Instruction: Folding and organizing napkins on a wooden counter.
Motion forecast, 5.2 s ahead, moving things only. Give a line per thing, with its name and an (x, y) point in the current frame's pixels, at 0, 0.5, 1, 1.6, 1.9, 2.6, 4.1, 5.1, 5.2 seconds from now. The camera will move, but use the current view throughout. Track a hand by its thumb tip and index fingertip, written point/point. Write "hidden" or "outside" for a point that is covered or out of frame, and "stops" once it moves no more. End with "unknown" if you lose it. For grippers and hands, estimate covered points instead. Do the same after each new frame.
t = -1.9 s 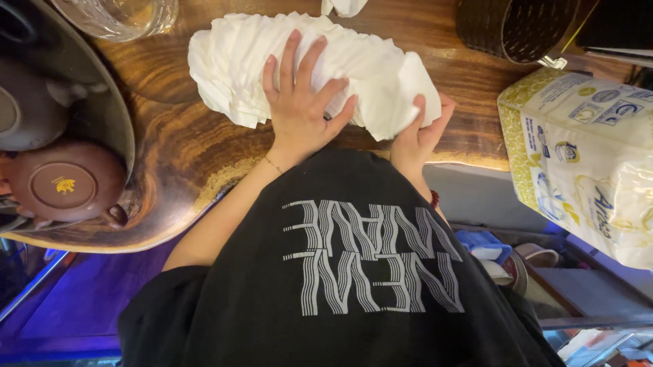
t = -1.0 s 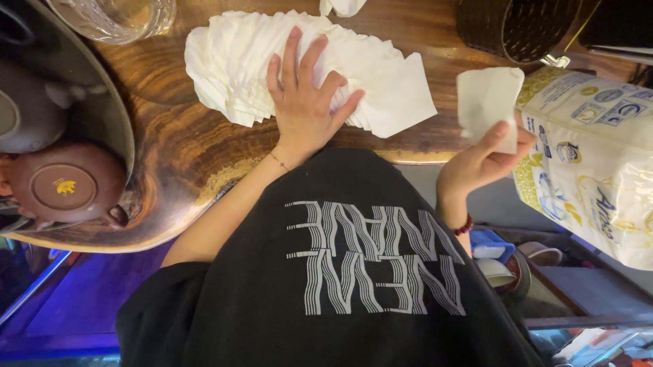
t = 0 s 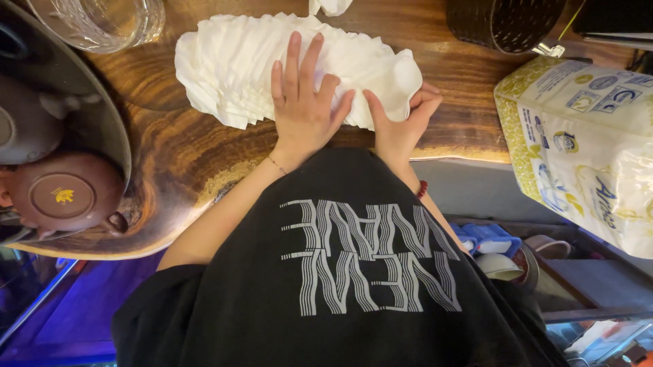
white paper napkin: hidden hidden hidden outside (501, 35) (436, 100) (432, 114) (417, 105) (416, 105)
left hand: (344, 88)/(330, 84) (350, 105)/(373, 81) (354, 108)/(369, 80) (352, 109)/(371, 80) (357, 106)/(377, 81) (387, 106)/(371, 85) (373, 91)/(394, 68) (368, 96)/(385, 87) (369, 98)/(384, 89)
right hand: (366, 95)/(409, 99) (372, 93)/(409, 96) (392, 60)/(423, 45) outside (521, 58)/(534, 39) (437, 118)/(453, 119) (410, 114)/(442, 103) (390, 100)/(423, 104) (388, 99)/(421, 103)

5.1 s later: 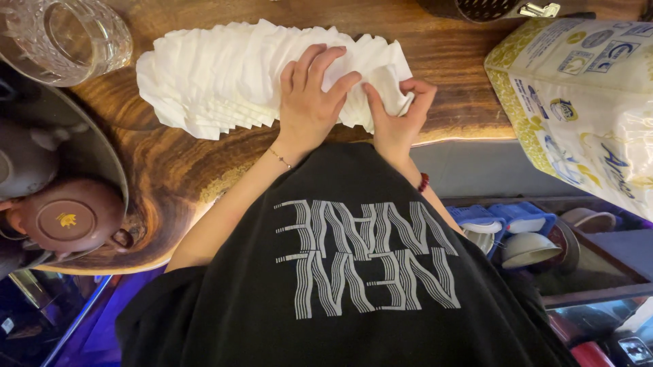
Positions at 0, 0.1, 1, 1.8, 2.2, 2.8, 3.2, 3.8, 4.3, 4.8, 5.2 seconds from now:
white paper napkin: hidden hidden hidden hidden hidden (309, 1) (438, 25) (399, 108) (391, 99) (392, 87) (374, 98)
left hand: (342, 87)/(356, 75) (343, 88)/(355, 78) (357, 90)/(353, 79) (352, 91)/(344, 76) (349, 97)/(342, 77) (352, 93)/(345, 79) (355, 90)/(348, 82) (359, 97)/(350, 83) (357, 98)/(349, 83) (357, 91)/(348, 82) (355, 90)/(346, 83)
right hand: (369, 87)/(404, 87) (368, 87)/(402, 86) (401, 90)/(434, 81) outside unknown

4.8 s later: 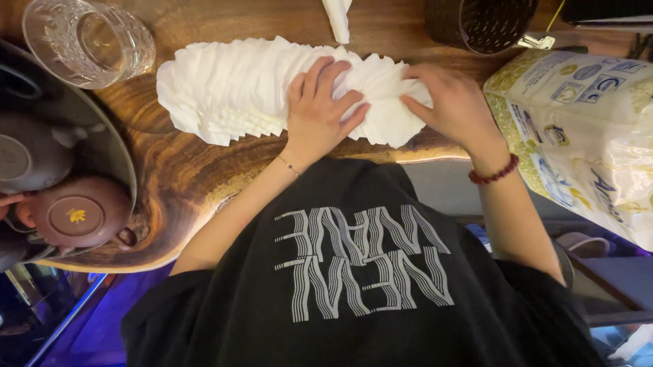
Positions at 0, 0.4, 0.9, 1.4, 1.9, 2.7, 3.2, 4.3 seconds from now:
white paper napkin: (398, 105) (381, 115) (381, 115) hidden hidden hidden hidden hidden
white paper napkin: (338, 18) (338, 18) (343, 12) (405, 109) stops
left hand: (363, 106)/(355, 98) (362, 105)/(354, 99) (361, 107)/(352, 98) (364, 106)/(353, 100) (363, 110)/(353, 103) (376, 109)/(356, 102) (386, 105)/(371, 98) (384, 103)/(368, 101)
right hand: (401, 101)/(409, 80) (414, 75)/(431, 50) (340, 19)/(356, 6) (400, 120)/(388, 110) (397, 119)/(374, 117) (411, 146)/(398, 117) (632, 220)/(638, 213) outside

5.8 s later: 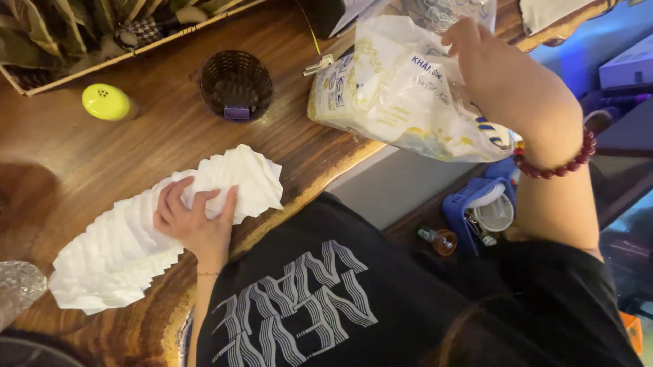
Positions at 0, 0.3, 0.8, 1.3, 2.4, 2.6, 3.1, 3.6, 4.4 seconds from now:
thick stack of white napkins: hidden (523, 67) (206, 82) (209, 121) stops
thin bunch of white napkins: hidden hidden hidden (248, 53) (257, 183) (271, 176) (275, 161) (265, 163) (268, 161)
right hand: (463, 63)/(466, 35) (474, 55)/(519, 12) (246, 63)/(244, 37) (265, 70)/(261, 68) (265, 182)/(271, 172) (288, 167)/(292, 163) (288, 161)/(291, 150) (249, 194)/(246, 182) (259, 185)/(260, 184)

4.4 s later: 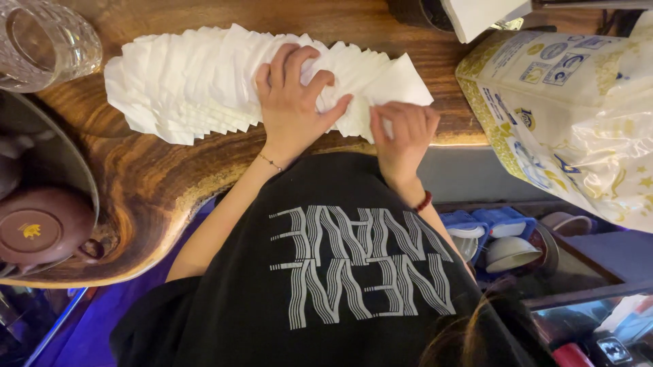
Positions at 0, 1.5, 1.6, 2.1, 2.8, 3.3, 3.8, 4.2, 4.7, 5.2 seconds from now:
thin bunch of white napkins: (396, 90) (399, 91) (395, 100) (413, 91) (419, 99) (430, 104) (430, 104) (430, 104) hidden hidden
thin bunch of white napkins: hidden hidden hidden hidden hidden (478, 3) (453, 61) (438, 96) (412, 98) (420, 100)
left hand: (346, 96)/(328, 85) (356, 96)/(328, 84) (355, 95)/(328, 83) (355, 94)/(328, 82) (356, 125)/(377, 95) (355, 123)/(375, 96) (356, 124)/(376, 96) (356, 124)/(376, 96) (357, 122)/(378, 105) (357, 122)/(376, 105)
right hand: (372, 108)/(378, 108) (383, 109)/(390, 106) (408, 111)/(415, 108) (374, 104)/(381, 105) (416, 105)/(421, 94) (472, 16)/(483, 6) (558, 6)/(550, 0) (426, 133)/(431, 124) (393, 128)/(397, 121) (386, 124)/(408, 112)

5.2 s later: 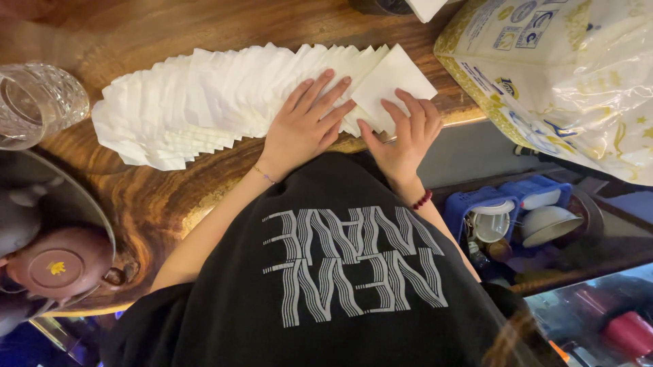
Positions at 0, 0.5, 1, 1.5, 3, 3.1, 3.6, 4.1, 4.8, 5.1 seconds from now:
left hand: (336, 119)/(351, 99) (336, 119)/(349, 100) (335, 121)/(349, 101) (332, 129)/(352, 105) (332, 128)/(359, 103) (332, 129)/(358, 100) (333, 129)/(358, 100) (333, 129)/(358, 100) (338, 131)/(365, 100) (338, 131)/(363, 101)
right hand: (365, 116)/(383, 101) (360, 108)/(364, 99) (363, 107)/(364, 99) (370, 103)/(372, 96) (370, 105)/(376, 103) (375, 104)/(379, 102) (372, 108)/(377, 105) (369, 108)/(374, 106) (433, 104)/(438, 104) (376, 105)/(380, 103)

